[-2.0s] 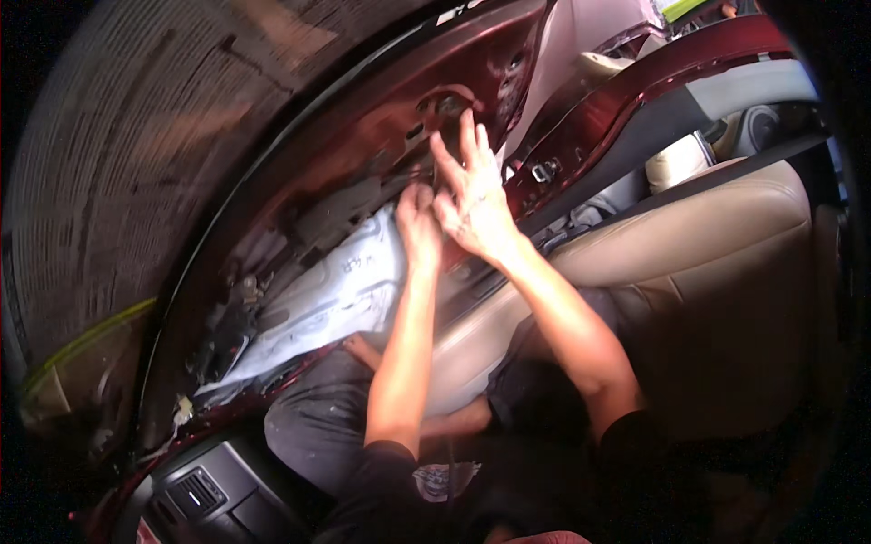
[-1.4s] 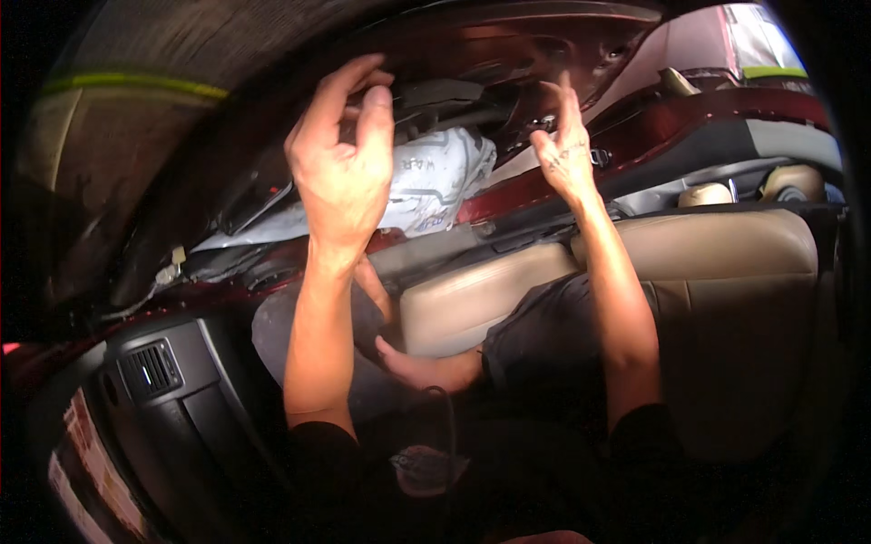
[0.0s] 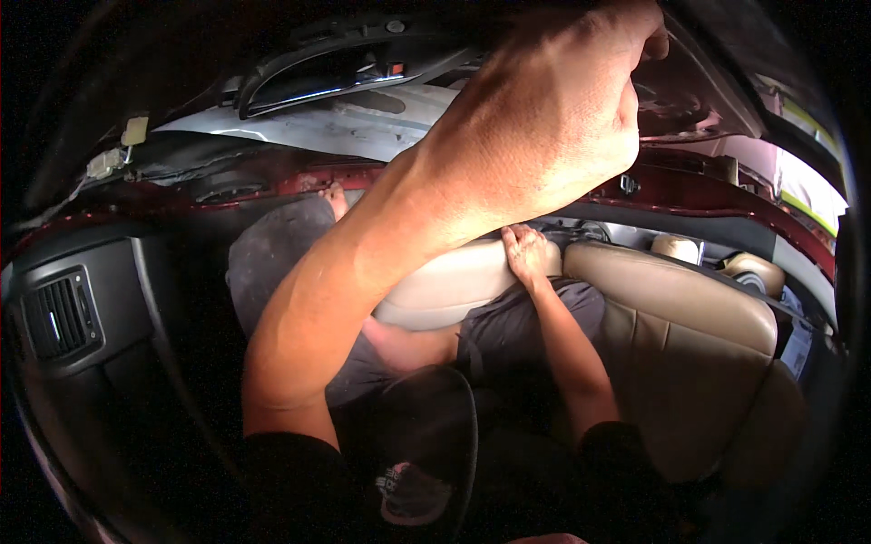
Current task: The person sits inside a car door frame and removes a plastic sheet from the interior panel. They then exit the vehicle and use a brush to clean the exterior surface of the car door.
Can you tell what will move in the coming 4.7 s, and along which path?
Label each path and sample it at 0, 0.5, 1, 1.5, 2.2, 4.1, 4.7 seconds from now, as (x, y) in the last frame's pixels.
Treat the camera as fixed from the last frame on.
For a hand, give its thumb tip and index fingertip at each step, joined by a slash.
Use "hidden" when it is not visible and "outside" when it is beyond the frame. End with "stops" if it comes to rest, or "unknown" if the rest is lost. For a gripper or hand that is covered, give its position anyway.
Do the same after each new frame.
dark red car door: (408, 41) (366, 30) (497, 37) (502, 22) (498, 17) (500, 14) (519, 17)
left hand: (629, 100)/(659, 63) (637, 76)/(646, 40) (600, 63)/(616, 25) (590, 54)/(601, 9) (586, 48)/(594, 5) (583, 55)/(596, 20) (563, 41)/(581, 10)
right hand: (505, 231)/(508, 235) (502, 229)/(501, 232) (498, 225)/(495, 232) (493, 223)/(491, 229) (492, 223)/(491, 223) (491, 221)/(489, 220) (486, 241)/(504, 225)

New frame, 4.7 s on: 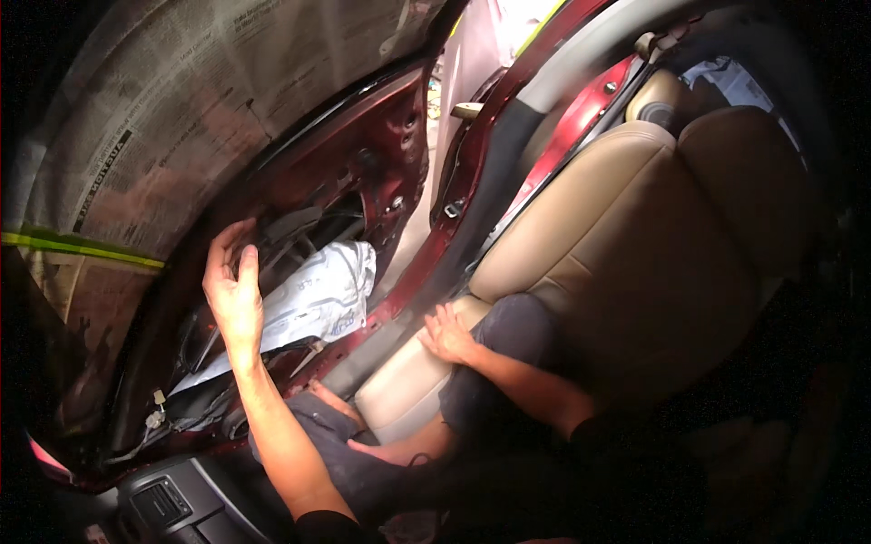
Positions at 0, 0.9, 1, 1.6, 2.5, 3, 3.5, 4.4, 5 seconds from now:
dark red car door: (272, 218) (255, 230) (257, 229) (247, 257) (236, 243) (257, 232) (249, 215) (182, 278) (195, 273)
left hand: (249, 249)/(243, 224) (248, 239)/(244, 218) (248, 237)/(243, 216) (241, 236)/(238, 211) (230, 225)/(230, 202) (249, 217)/(246, 193) (243, 220)/(242, 196) (245, 221)/(245, 196) (257, 229)/(254, 204)
right hand: (420, 337)/(428, 314) (431, 354)/(431, 329) (433, 362)/(430, 335) (456, 321)/(438, 317) (455, 327)/(434, 328) (429, 395)/(421, 373) (424, 407)/(418, 384) (428, 414)/(421, 391) (415, 380)/(408, 368)

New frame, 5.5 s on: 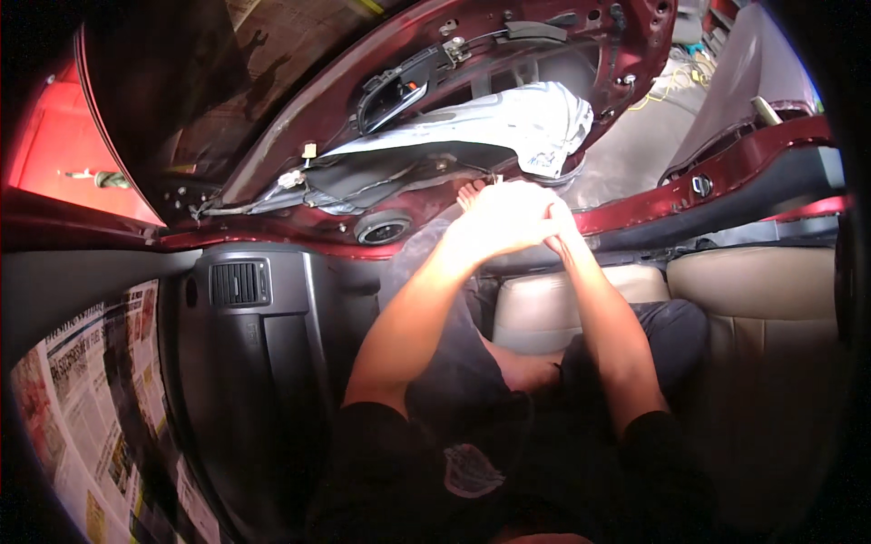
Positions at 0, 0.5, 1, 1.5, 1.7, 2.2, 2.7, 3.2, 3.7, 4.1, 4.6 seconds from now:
white and gray plastic sheet: (483, 125) (521, 112) (543, 86) (512, 97) (509, 97) (545, 118) (545, 108) (543, 105) stops
left hand: (564, 217)/(555, 191) (517, 138)/(523, 135) (497, 75)/(514, 72) (576, 89)/(568, 64) (604, 60)/(599, 36) (613, 31)/(612, 26) (596, 13)/(598, 13) (593, 9)/(593, 8) (595, 17)/(592, 4) (595, 20)/outside (588, 39)/(602, 20)
right hand: (543, 189)/(529, 183) (591, 160)/(576, 146) (627, 70)/(619, 64) (620, 23)/(610, 30) (627, 23)/(614, 32) (596, 141)/(588, 137) (627, 69)/(612, 66) (615, 76)/(628, 60) (612, 68)/(626, 52) (585, 50)/(610, 17) (598, 66)/(623, 33)

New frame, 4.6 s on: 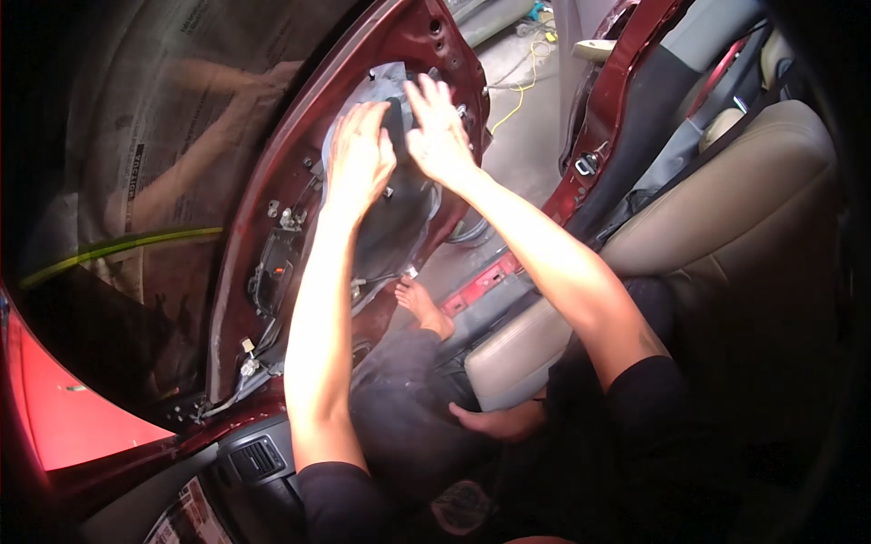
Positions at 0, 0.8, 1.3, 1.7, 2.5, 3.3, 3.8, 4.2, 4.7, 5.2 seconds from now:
white and gray plastic sheet: (384, 211) (382, 224) (383, 215) (373, 222) (362, 218) (370, 219) (390, 214) stops
left hand: (384, 128)/(386, 99) (384, 141)/(394, 116) (377, 151)/(389, 122) (405, 296)/(402, 273) (397, 254)/(373, 221) (382, 199)/(350, 169) (412, 304)/(407, 271) (436, 332)/(429, 300) (454, 328)/(448, 298) (462, 324)/(454, 293)
right hand: (416, 135)/(417, 87) (452, 164)/(462, 129) (505, 262)/(498, 233) (514, 304)/(517, 302) (519, 303)/(515, 294) (520, 304)/(515, 296) (512, 244)/(509, 219) (512, 178)/(504, 156) (532, 299)/(537, 289) (516, 308)/(502, 291)

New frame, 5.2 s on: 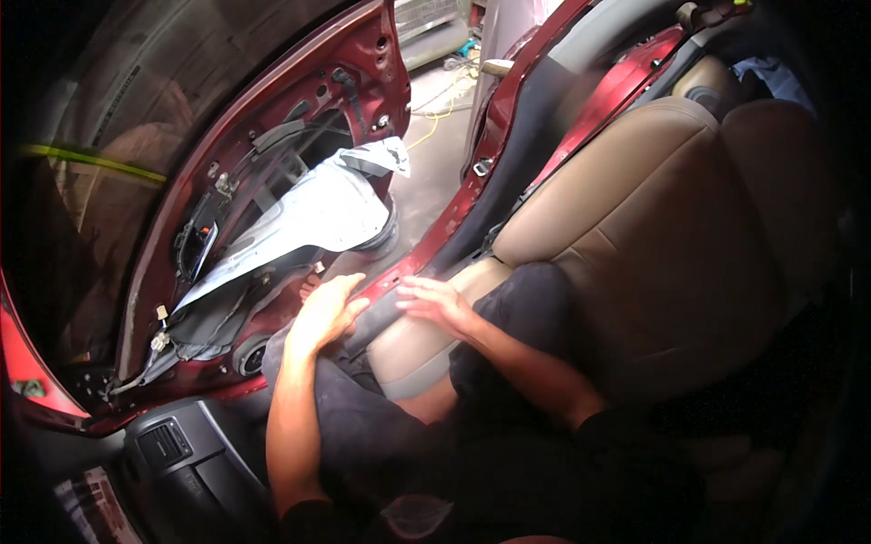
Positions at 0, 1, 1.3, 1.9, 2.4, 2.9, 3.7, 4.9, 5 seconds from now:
left hand: (366, 303)/(359, 276) (372, 242)/(379, 250) (358, 232)/(373, 237) (364, 237)/(370, 231) (350, 238)/(363, 223) (339, 245)/(350, 245) (334, 236)/(353, 252) (340, 235)/(363, 247) (338, 234)/(361, 242)
right hand: (416, 292)/(403, 281) (410, 272)/(383, 236) (397, 285)/(382, 236) (383, 296)/(377, 228) (399, 273)/(386, 214) (381, 290)/(361, 245) (393, 289)/(364, 243) (383, 303)/(380, 232) (389, 291)/(383, 227)

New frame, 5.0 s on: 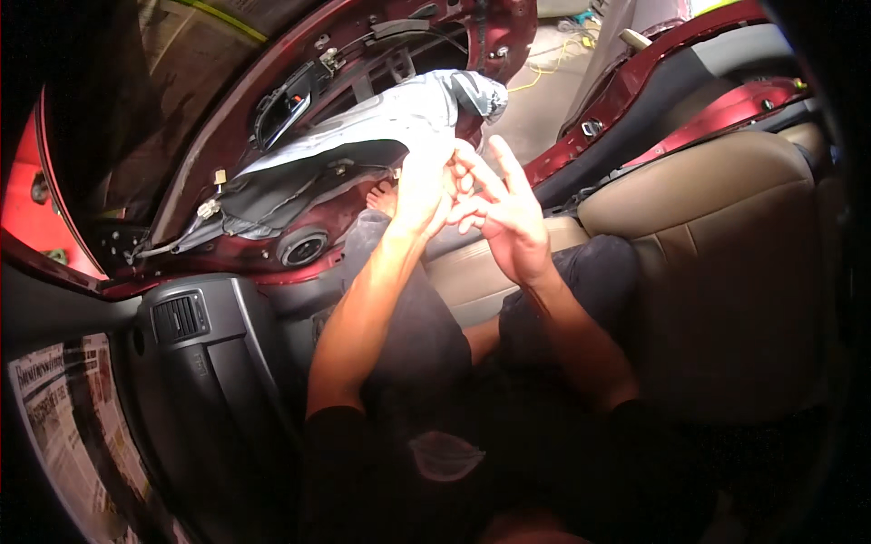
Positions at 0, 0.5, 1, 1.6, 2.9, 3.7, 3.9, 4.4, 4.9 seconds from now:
left hand: (444, 138)/(465, 153) (446, 145)/(460, 148) (472, 148)/(484, 143) (449, 141)/(451, 166) (487, 200)/(480, 196) (519, 93)/(479, 45) (533, 41)/(487, 3) (468, 154)/(472, 140) (433, 175)/(426, 181)
right hand: (489, 208)/(492, 146) (471, 217)/(489, 145) (527, 171)/(504, 133) (526, 74)/(529, 67) (519, 217)/(516, 217) (524, 249)/(520, 239) (519, 246)/(517, 235) (517, 248)/(515, 239) (524, 249)/(517, 238)

